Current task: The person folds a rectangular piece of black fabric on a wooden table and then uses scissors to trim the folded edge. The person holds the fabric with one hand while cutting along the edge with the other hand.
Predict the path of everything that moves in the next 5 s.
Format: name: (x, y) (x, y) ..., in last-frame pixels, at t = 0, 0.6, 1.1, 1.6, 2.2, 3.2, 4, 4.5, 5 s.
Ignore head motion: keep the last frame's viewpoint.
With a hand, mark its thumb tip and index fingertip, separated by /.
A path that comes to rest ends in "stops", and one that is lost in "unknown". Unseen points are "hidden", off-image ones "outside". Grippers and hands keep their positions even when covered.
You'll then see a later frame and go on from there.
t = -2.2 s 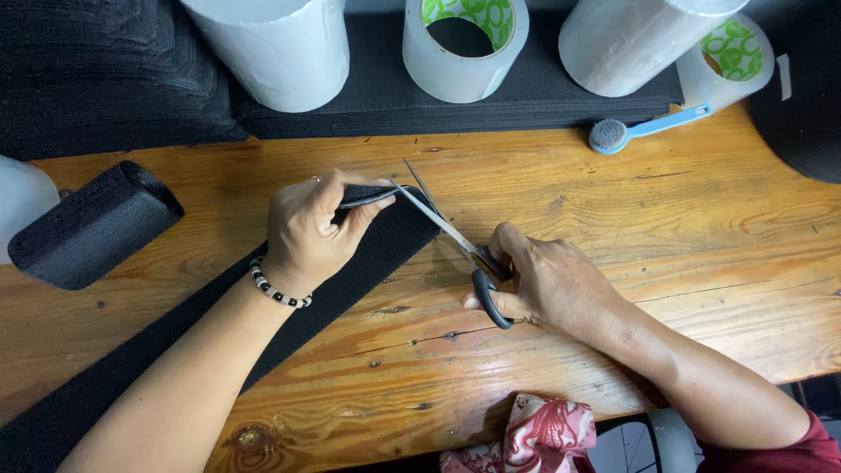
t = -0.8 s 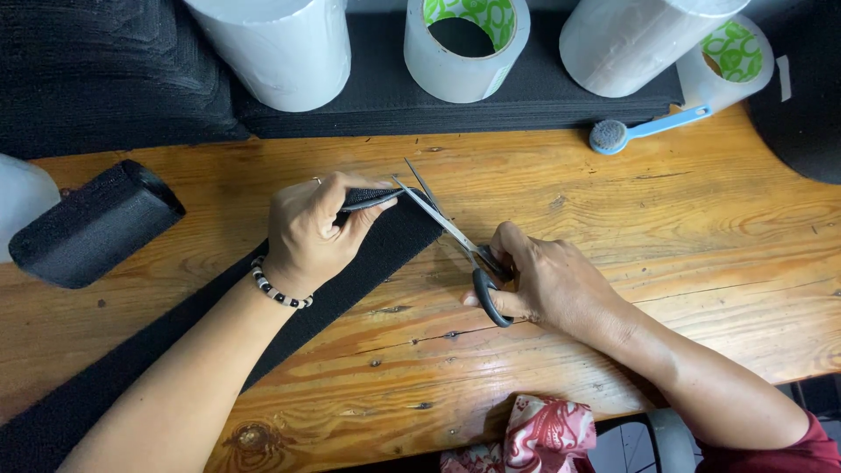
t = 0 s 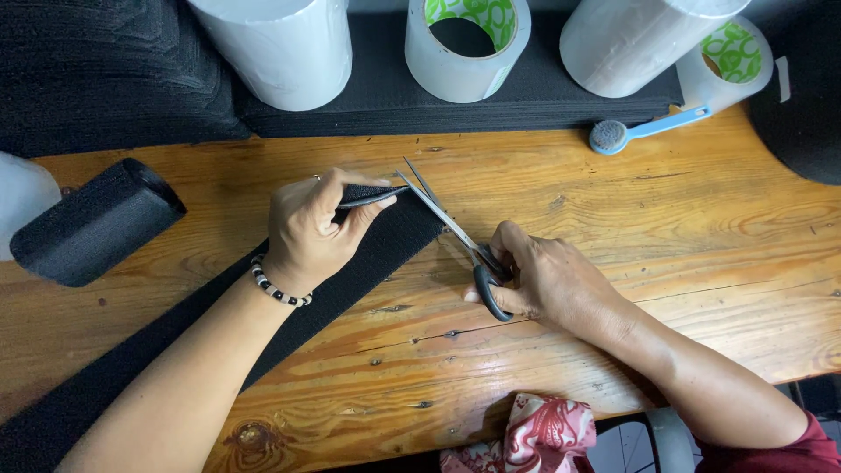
black-handled scissors: (470, 246) (470, 246) (470, 247) (468, 245) (469, 243) (508, 196) (469, 199) (482, 177) (484, 240)
long black fabric strip: (311, 319) (312, 319) (312, 319) (311, 320) (309, 321) (306, 320) (302, 316) (300, 321) (293, 321)
left hand: (389, 190)/(382, 185) (387, 192)/(382, 188) (389, 191)/(385, 188) (391, 194)/(383, 189) (392, 192)/(382, 188) (389, 196)/(380, 193) (409, 191)/(402, 180) (395, 195)/(387, 194) (397, 188)/(383, 191)
right hand: (475, 296)/(501, 264) (471, 297)/(497, 263) (468, 298)/(496, 263) (465, 298)/(496, 262) (460, 295)/(493, 260) (487, 233)/(496, 209) (437, 226)/(461, 197) (457, 222)/(474, 196) (481, 282)/(500, 261)

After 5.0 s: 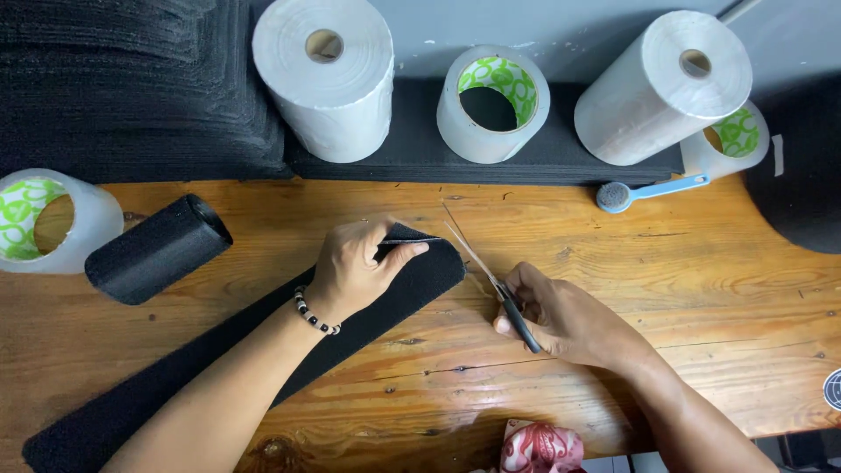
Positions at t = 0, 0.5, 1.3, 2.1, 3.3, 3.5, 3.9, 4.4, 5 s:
black-handled scissors: (497, 285) (489, 290) (486, 289) (483, 287) (491, 226) (493, 230) (490, 231) (478, 246) (472, 248)
left hand: (424, 238)/(412, 239) (416, 238)/(406, 237) (417, 237)/(411, 236) (417, 237)/(411, 238) (432, 251)/(421, 251) (433, 254)/(418, 253) (437, 248)/(421, 246) (439, 249)/(433, 237) (439, 245)/(433, 241)
right hand: (492, 325)/(510, 305) (490, 331)/(510, 308) (484, 333)/(509, 311) (482, 328)/(507, 307) (459, 264)/(478, 239) (458, 263)/(478, 238) (458, 269)/(476, 242) (462, 275)/(479, 250) (458, 277)/(472, 253)

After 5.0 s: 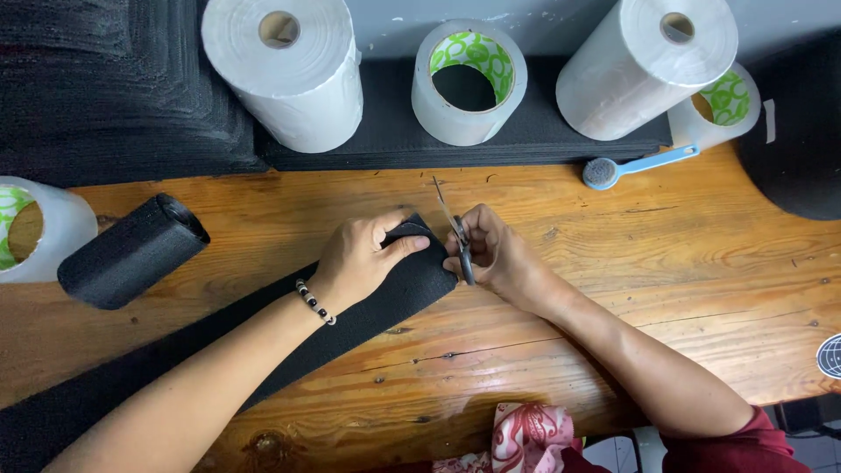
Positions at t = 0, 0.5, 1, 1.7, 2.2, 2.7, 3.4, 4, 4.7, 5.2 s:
left hand: (420, 234)/(415, 229) (408, 221)/(375, 240) (409, 226)/(372, 245) (411, 223)/(374, 240) (411, 226)/(382, 234) (411, 221)/(381, 237) (409, 224)/(372, 241) (408, 224)/(375, 240) (425, 232)/(413, 233) (418, 228)/(413, 236)

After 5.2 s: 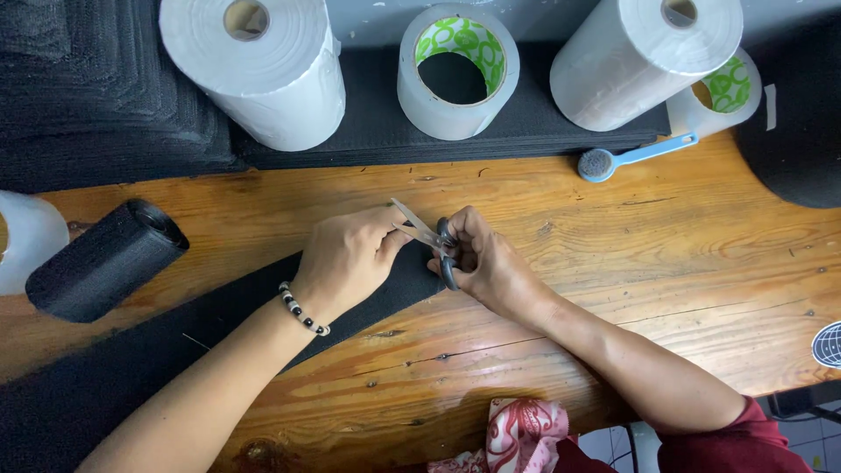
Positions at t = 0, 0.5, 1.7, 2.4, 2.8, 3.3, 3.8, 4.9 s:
black-handled scissors: (438, 242) (438, 239) (443, 235) (448, 227) (467, 227) (464, 290) (461, 300) (457, 301)
long black fabric strip: (300, 352) (303, 344) (298, 343) (299, 342) (291, 340) stops
left hand: (408, 228)/(403, 236) (416, 249)/(400, 233) (407, 235)/(395, 227) (403, 234)/(390, 225) (394, 229)/(382, 221) (393, 221)/(381, 216) (394, 226)/(364, 223) (398, 225)/(359, 225)
right hand: (429, 265)/(447, 245) (431, 264)/(448, 243) (429, 272)/(445, 245) (430, 267)/(445, 238) (451, 270)/(459, 249) (470, 323)/(461, 324) (473, 333)/(469, 339) (459, 329)/(463, 335)

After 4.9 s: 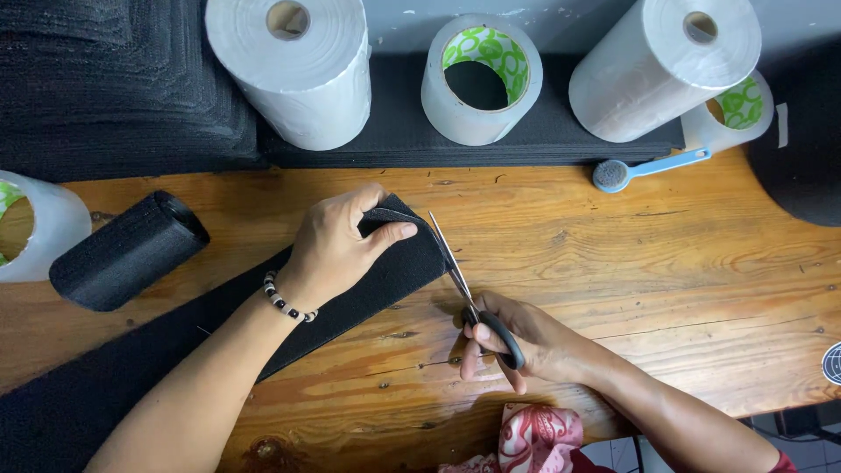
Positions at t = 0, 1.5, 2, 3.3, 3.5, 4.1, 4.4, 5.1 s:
black-handled scissors: (470, 304) (467, 300) (466, 297) (464, 298) (464, 297) (464, 297) (466, 296) (460, 288)
left hand: (414, 227)/(375, 225) (410, 222)/(377, 220) (412, 224)/(381, 214) (415, 228)/(385, 214) (414, 229)/(385, 209) stops
right hand: (474, 330)/(475, 339) (471, 329)/(459, 334) (468, 331)/(474, 335) (466, 331)/(473, 334) (466, 329)/(474, 334) (463, 329)/(474, 334) (466, 328)/(471, 331) (462, 319)/(460, 323)

